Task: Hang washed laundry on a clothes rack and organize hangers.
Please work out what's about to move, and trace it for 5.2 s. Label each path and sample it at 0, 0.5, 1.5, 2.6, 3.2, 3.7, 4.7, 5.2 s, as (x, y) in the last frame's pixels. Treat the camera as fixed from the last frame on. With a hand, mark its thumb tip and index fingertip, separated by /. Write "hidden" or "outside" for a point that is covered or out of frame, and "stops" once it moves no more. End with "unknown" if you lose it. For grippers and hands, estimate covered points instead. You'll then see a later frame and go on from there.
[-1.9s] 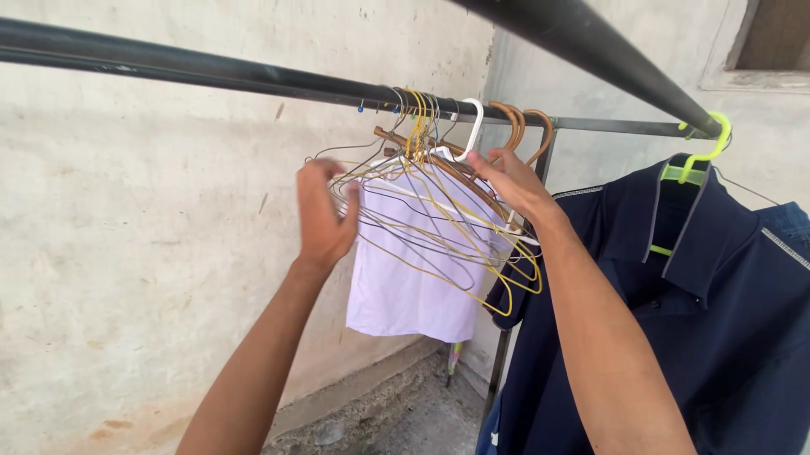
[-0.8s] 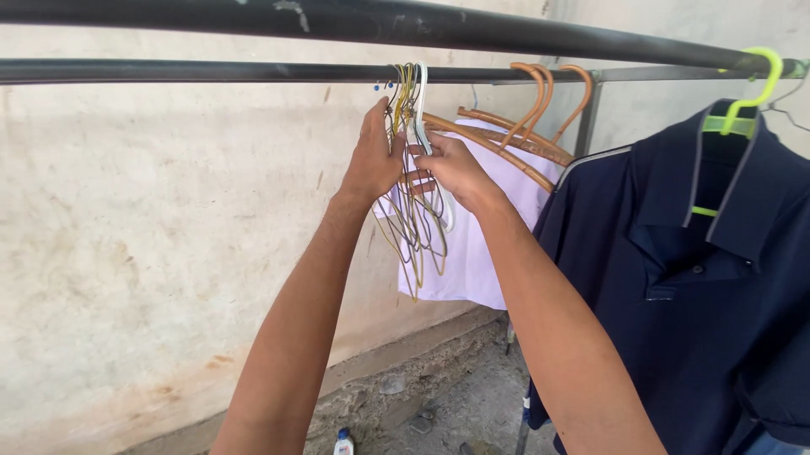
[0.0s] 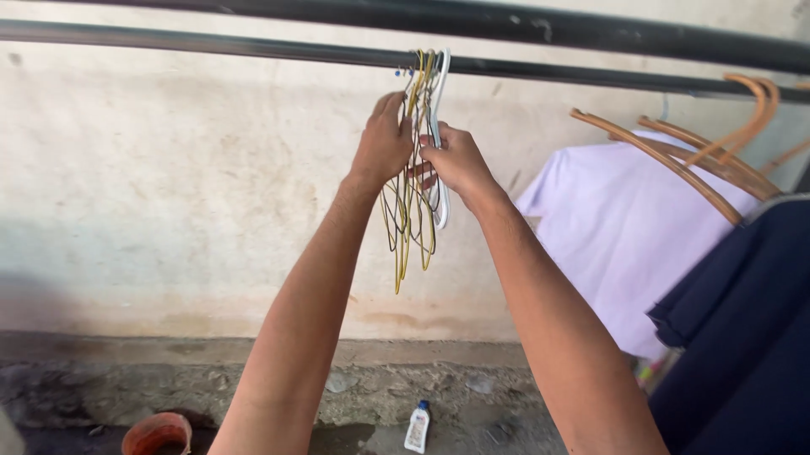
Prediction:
bunch of wire and white plastic hangers: (415, 171) (322, 169) (418, 139) stops
smooth wooden hanger: (673, 167) (673, 167) (684, 163) (657, 155) (588, 150) (569, 153) (546, 168) (511, 174)
worn wooden hanger: (709, 164) (709, 164) (727, 166) (687, 160) (614, 154) (593, 154) (570, 167) (528, 178)
banded wooden hanger: (747, 171) (747, 171) (747, 171) (747, 171) (764, 183) (731, 173) (625, 180) (563, 188)
left hand: (404, 114)/(400, 87) (326, 121)/(321, 87) (664, 207)/(693, 154) (639, 145)/(655, 140) (577, 136)/(590, 133) (564, 147)/(577, 141) (537, 161)/(564, 148) (504, 163)/(534, 143)
right hand: (422, 148)/(414, 138) (351, 154)/(349, 138) (718, 190)/(773, 158) (703, 205)/(709, 196) (764, 216)/outside (727, 217)/(770, 201) (632, 196)/(626, 171) (551, 200)/(563, 167)

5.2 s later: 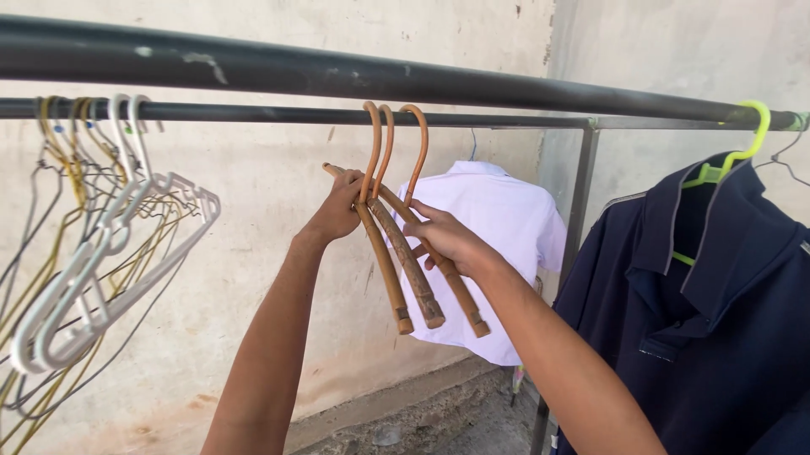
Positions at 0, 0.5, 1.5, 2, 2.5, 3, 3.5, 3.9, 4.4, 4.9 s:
smooth wooden hanger: (367, 217) (353, 233) (335, 240) (316, 240) (334, 242) (338, 240) (330, 228) (332, 221) stops
worn wooden hanger: (383, 217) (365, 230) (344, 239) (331, 237) (344, 238) (348, 236) (356, 221) stops
banded wooden hanger: (411, 221) (379, 232) (360, 239) (349, 243) (360, 242) (359, 239) (365, 228) (356, 230) stops
left hand: (359, 208)/(380, 185) (348, 209)/(357, 183) (328, 212)/(312, 199) (299, 212)/(294, 204) (338, 209)/(314, 205) (350, 232)/(323, 210) (355, 226)/(318, 215) (345, 223)/(307, 217) (369, 237)/(325, 206) (552, 341)/(528, 298)
right hand: (407, 233)/(410, 201) (346, 236)/(368, 201) (329, 230)/(332, 203) (317, 229)/(329, 209) (353, 211)/(354, 207) (358, 226)/(359, 225) (363, 210)/(369, 218) (378, 200)/(383, 207) (398, 207)/(418, 195) (556, 317)/(563, 280)

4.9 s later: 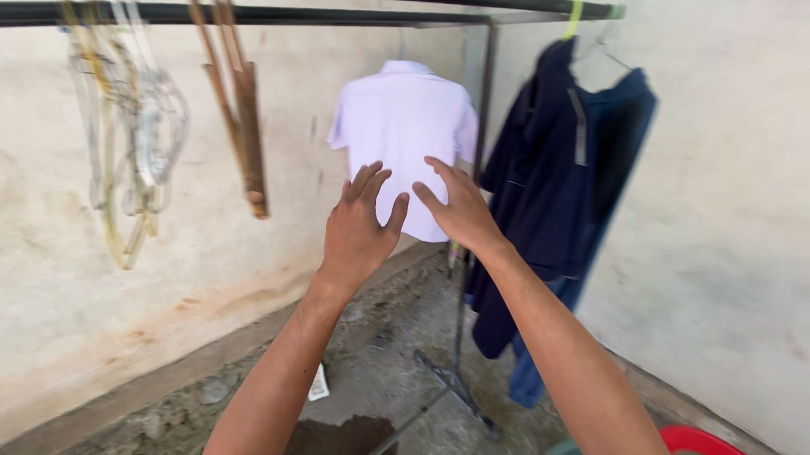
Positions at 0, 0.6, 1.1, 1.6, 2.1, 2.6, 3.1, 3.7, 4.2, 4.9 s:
left hand: (402, 198)/(387, 171) (660, 366)/(635, 319) outside/(677, 415) outside outside outside outside outside outside outside
right hand: (416, 187)/(429, 162) (699, 355)/(715, 324) outside/(784, 435) outside outside outside outside outside outside outside

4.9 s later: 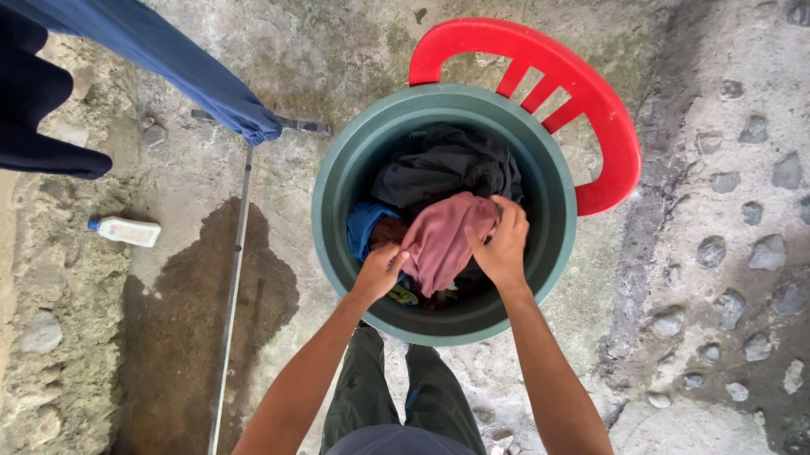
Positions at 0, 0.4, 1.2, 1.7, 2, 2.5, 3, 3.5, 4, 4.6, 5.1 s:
dusty pink garment: (445, 238) (441, 259) (455, 311) stops
blue jersey with lime and gray trim: (366, 227) (375, 228) (417, 212) (456, 198) (438, 208) (416, 238) (439, 213) (448, 212) (470, 206) (473, 211) (458, 218)
left hand: (407, 253)/(402, 258) (379, 240)/(384, 220) (402, 220)/(395, 188) (414, 224)/(407, 196) (414, 175)/(440, 184) (420, 257)/(439, 219) (396, 213)/(401, 205) (424, 230)/(448, 189) (400, 196)/(395, 200) (466, 239)/(467, 223) (471, 215)/(478, 206)
right hand: (468, 229)/(486, 208) (423, 272)/(423, 258) (410, 233)/(404, 220) (507, 197)/(526, 179) (460, 280)/(492, 210) (463, 263)/(464, 211) (494, 243)/(498, 207) (464, 247)/(466, 226) (588, 206)/(574, 191) (544, 196)/(535, 183) (475, 251)/(483, 233)

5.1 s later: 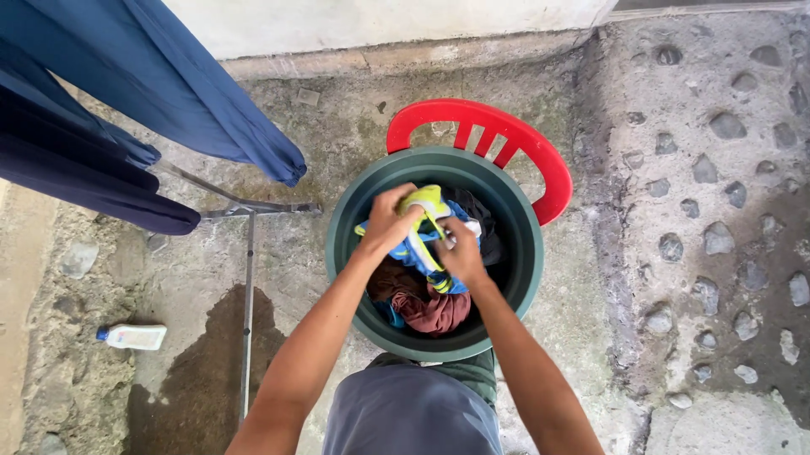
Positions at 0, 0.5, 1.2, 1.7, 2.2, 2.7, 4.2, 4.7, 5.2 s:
blue jersey with lime and gray trim: (425, 235) (427, 226) (431, 223) (411, 206) (428, 238) (414, 236) (425, 234) (429, 229) (431, 241)
left hand: (420, 204)/(426, 198) (372, 196)/(377, 187) (436, 218)/(432, 199) (414, 154)/(397, 123) (431, 277)/(390, 213) (380, 202)/(402, 205) (411, 202)/(416, 213) (402, 197)/(400, 186) (414, 189)/(429, 191)
right hand: (435, 241)/(438, 226) (473, 184)/(469, 173) (441, 184)/(429, 167) (424, 273)/(423, 265) (453, 229)/(434, 207) (447, 226)/(447, 236) (456, 186)/(453, 201) (458, 186)/(457, 195) (449, 201)/(448, 205)

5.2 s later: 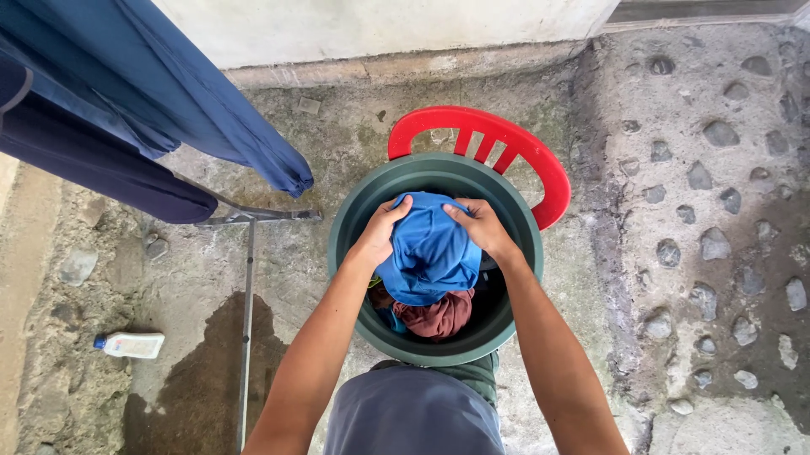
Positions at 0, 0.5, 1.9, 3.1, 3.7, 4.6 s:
left hand: (410, 197)/(425, 199) (414, 222)/(420, 225) (420, 246)/(415, 234) (421, 245)/(410, 219) (392, 199)/(412, 201) (419, 234)/(422, 227)
right hand: (445, 209)/(443, 213) (432, 214)/(442, 197) (432, 201)/(428, 205) (443, 190)/(427, 194) (416, 250)/(426, 228) (438, 199)/(433, 196)

